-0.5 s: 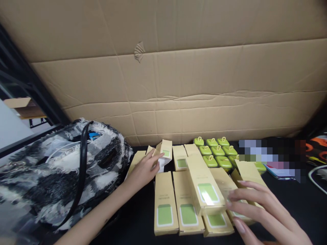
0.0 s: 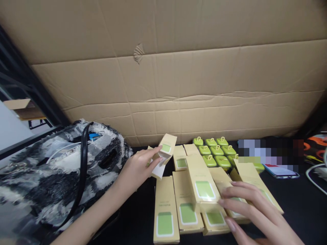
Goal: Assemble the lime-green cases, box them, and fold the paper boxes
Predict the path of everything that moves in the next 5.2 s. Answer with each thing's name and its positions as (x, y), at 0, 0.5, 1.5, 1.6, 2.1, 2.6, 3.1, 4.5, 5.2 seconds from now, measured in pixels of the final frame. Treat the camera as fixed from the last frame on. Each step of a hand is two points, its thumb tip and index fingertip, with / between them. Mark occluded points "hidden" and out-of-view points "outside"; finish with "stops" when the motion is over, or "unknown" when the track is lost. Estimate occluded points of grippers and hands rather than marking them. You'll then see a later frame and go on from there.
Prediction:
tan paper box with green label: (165, 151) (187, 183) (188, 183) (188, 183) (189, 184) (189, 183) (188, 183) stops
left hand: (159, 158)/(162, 148) (188, 210)/(182, 189) (190, 241)/(194, 186) (189, 239)/(195, 185) (180, 222)/(195, 188) (192, 232)/(195, 192) (192, 235)/(192, 191) (189, 227)/(190, 195) (187, 206)/(192, 197)
right hand: (235, 209)/(223, 207) (229, 217)/(219, 204) (209, 234)/(199, 210) (209, 232)/(199, 210) (224, 215)/(209, 216) (216, 216)/(206, 218) (213, 221)/(201, 213) (212, 214)/(199, 209) (214, 214)/(197, 203)

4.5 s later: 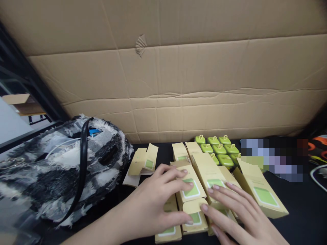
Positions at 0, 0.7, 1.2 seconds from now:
left hand: (192, 226)/(193, 194) (190, 205)/(195, 196) (192, 203)/(196, 188)
right hand: (216, 213)/(202, 208) (218, 214)/(200, 201) (213, 211)/(200, 196)

